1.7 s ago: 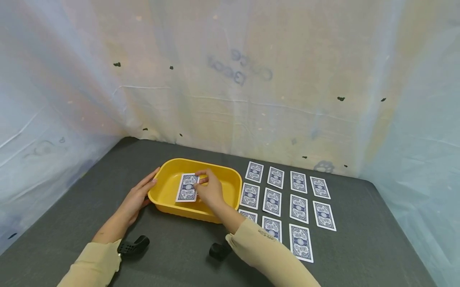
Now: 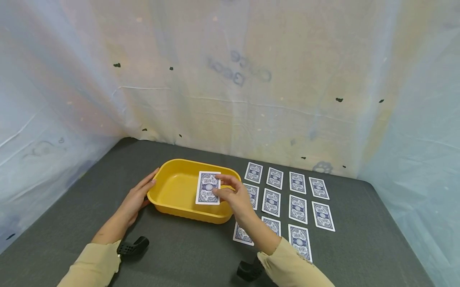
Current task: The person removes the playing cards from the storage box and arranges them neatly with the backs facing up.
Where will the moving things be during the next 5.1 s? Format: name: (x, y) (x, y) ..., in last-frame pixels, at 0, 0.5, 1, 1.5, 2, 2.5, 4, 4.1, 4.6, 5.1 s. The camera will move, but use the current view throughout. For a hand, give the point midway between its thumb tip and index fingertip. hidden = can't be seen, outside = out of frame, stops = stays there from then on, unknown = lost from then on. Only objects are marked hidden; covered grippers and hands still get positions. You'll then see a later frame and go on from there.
blue-backed playing card: (208, 188) (218, 188) (235, 192) (251, 197) (265, 203) (277, 209) (311, 232) (312, 234) (317, 239) (326, 245)
right hand: (211, 184) (222, 184) (238, 189) (254, 194) (268, 200) (282, 206) (313, 229) (314, 229) (319, 235) (326, 239)

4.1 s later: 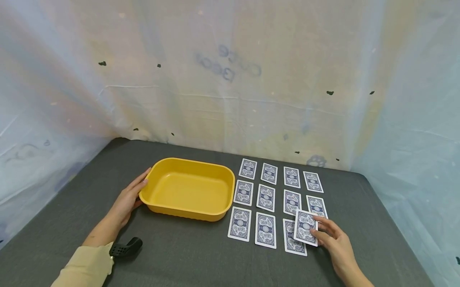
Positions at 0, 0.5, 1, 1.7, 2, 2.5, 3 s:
blue-backed playing card: (306, 228) (311, 233) (320, 238) (324, 242) stops
right hand: (309, 223) (314, 229) (320, 232) (325, 236) (324, 238) (322, 240) (319, 229)

